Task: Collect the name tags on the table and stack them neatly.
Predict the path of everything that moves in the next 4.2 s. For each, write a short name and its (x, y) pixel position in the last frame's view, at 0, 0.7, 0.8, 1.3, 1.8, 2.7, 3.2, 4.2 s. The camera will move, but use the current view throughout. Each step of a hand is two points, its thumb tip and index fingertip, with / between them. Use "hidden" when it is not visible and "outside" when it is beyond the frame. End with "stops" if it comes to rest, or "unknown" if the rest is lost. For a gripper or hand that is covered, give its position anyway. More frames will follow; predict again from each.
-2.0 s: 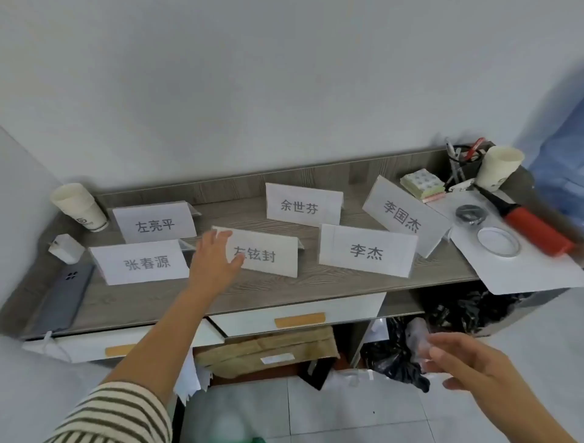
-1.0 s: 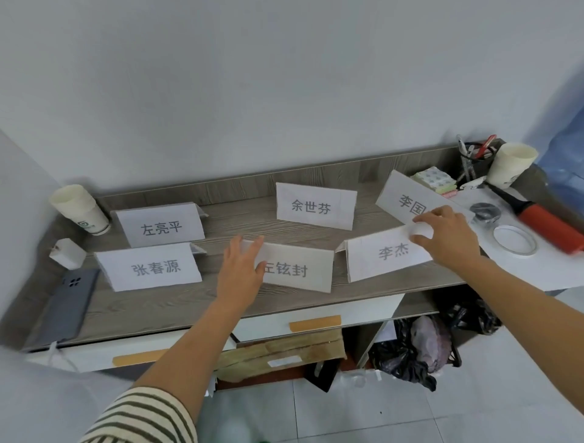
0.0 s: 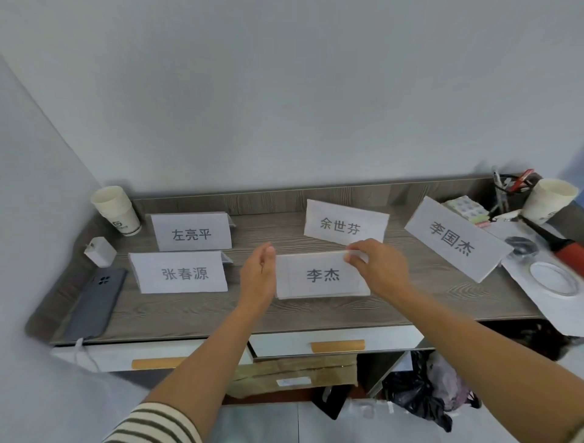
white name tag 李杰: (323, 274) (334, 266) (333, 265) (335, 267) hidden hidden hidden hidden
white name tag 余世芬: (345, 226) (345, 226) (346, 225) (335, 228) (333, 262) (329, 268) (329, 268) hidden
white name tag 张春源: (180, 272) (180, 272) (180, 272) (180, 272) (180, 272) (212, 229) (336, 247) (323, 247)
left hand: (270, 248)/(271, 244) (302, 252)/(295, 251) (303, 251)/(296, 250) (275, 240)/(296, 241) (291, 235)/(296, 248) (155, 227)/(156, 221) (287, 237)/(289, 239) (175, 232)/(171, 213)
right hand: (348, 251)/(349, 246) (382, 210)/(392, 198) (374, 216)/(382, 200) (372, 221)/(366, 210) (359, 253)/(350, 239) (245, 206)/(241, 204) (373, 229)/(367, 223) (278, 217)/(287, 225)

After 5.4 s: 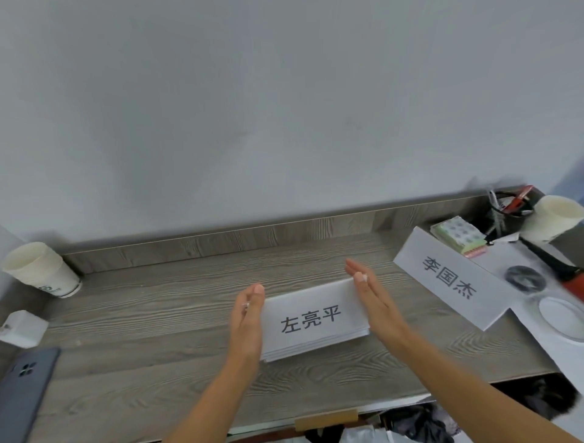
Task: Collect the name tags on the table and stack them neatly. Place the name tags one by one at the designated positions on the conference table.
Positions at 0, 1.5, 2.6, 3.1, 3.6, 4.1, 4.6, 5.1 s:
white name tag 李国杰: (453, 278) (314, 308) outside outside hidden hidden hidden hidden
left hand: (260, 288)/(268, 288) (250, 282)/(275, 290) (432, 357)/(428, 382) outside unknown
right hand: (352, 276)/(339, 262) (326, 287)/(320, 245) outside unknown

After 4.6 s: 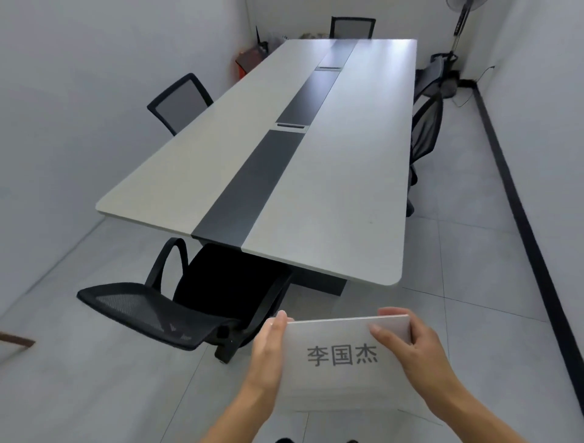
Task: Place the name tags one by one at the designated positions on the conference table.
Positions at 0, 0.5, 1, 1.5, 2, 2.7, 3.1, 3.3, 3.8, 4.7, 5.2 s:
white name tag 左亮平: hidden hidden hidden hidden (357, 255) (357, 255) (357, 255) (357, 255) (357, 255) (318, 204) (267, 210)
white name tag 李国杰: (344, 354) (341, 234) (341, 217) (339, 215) (309, 166) (268, 166) (267, 166) (266, 165) stops
left hand: (284, 312)/(300, 329) (321, 207)/(312, 196) (327, 197)/(319, 188) (329, 193)/(324, 186) (261, 152)/(261, 158) (246, 191)/(237, 190) (245, 189)/(237, 190) (246, 190)/(237, 191) (276, 174)/(274, 175) (303, 155)/(302, 165) (259, 177)/(258, 183)
right hand: (373, 327)/(377, 314) (370, 191)/(363, 202) (366, 187)/(358, 195) (352, 190)/(353, 188) (318, 144)/(315, 145) (270, 151)/(271, 150) (269, 150)/(265, 146) (268, 152)/(269, 142) (309, 156)/(310, 157) (363, 185)/(373, 179) (357, 189)/(359, 185)

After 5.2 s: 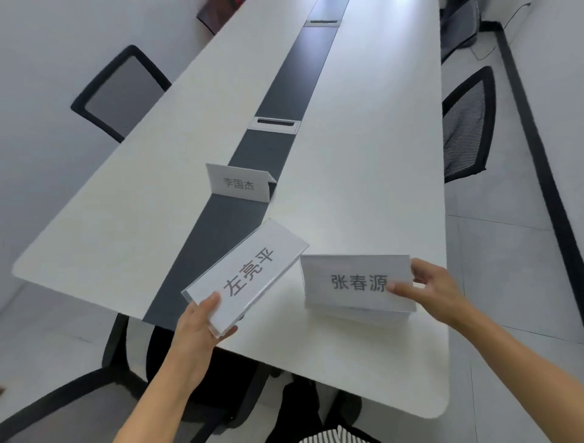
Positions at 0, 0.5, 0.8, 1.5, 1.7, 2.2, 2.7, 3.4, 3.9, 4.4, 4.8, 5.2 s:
white name tag 张春源: (358, 283) (214, 322) outside outside outside outside outside outside (9, 56) (91, 39) (135, 43) (180, 60)
white name tag 左亮平: (247, 273) (120, 339) outside outside outside outside outside outside (90, 96) (155, 73) (201, 78) (213, 93)
left hand: (218, 294)/(222, 284) outside/(24, 402) outside outside outside outside outside outside outside/(14, 51) (76, 13)/(90, 19) (140, 10)/(149, 13) (163, 24)/(170, 30)
right hand: (387, 287)/(388, 273) (255, 302)/(249, 296) (70, 431)/(61, 431) outside outside outside outside outside (25, 73)/(25, 69) (96, 53)/(98, 48) (128, 50)/(134, 52) (171, 67)/(180, 76)

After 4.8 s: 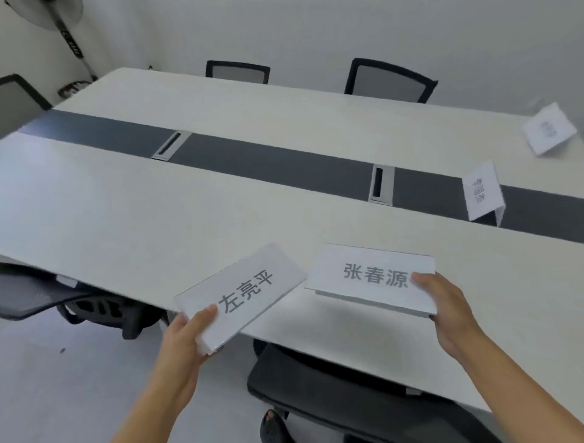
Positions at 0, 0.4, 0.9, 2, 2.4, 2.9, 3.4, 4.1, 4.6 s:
white name tag 张春源: (373, 277) (378, 223) (368, 221) (367, 205) stops
white name tag 左亮平: (243, 294) (273, 238) (305, 202) (324, 185) (231, 222) outside outside outside (68, 147)
left hand: (215, 306)/(218, 292) (244, 270)/(247, 265) (260, 259)/(263, 255) (278, 243)/(275, 242) (203, 266)/(211, 270) outside outside outside (46, 198)/(45, 190)
right hand: (411, 276)/(402, 274) (393, 229)/(398, 225) (391, 222)/(390, 212) (369, 213)/(369, 183) (268, 221)/(264, 228) outside/(8, 343) outside outside/(11, 191) (105, 158)/(117, 155)

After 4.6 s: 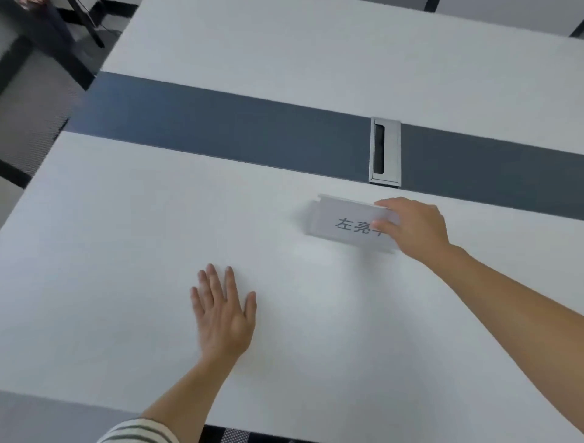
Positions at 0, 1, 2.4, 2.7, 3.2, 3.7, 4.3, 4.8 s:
white name tag 左亮平: (360, 226) (364, 188) outside hidden hidden hidden hidden hidden
left hand: (249, 293)/(224, 270) (250, 290)/(225, 272) outside outside outside unknown
right hand: (374, 218)/(377, 203) (352, 217)/(367, 177) outside outside unknown

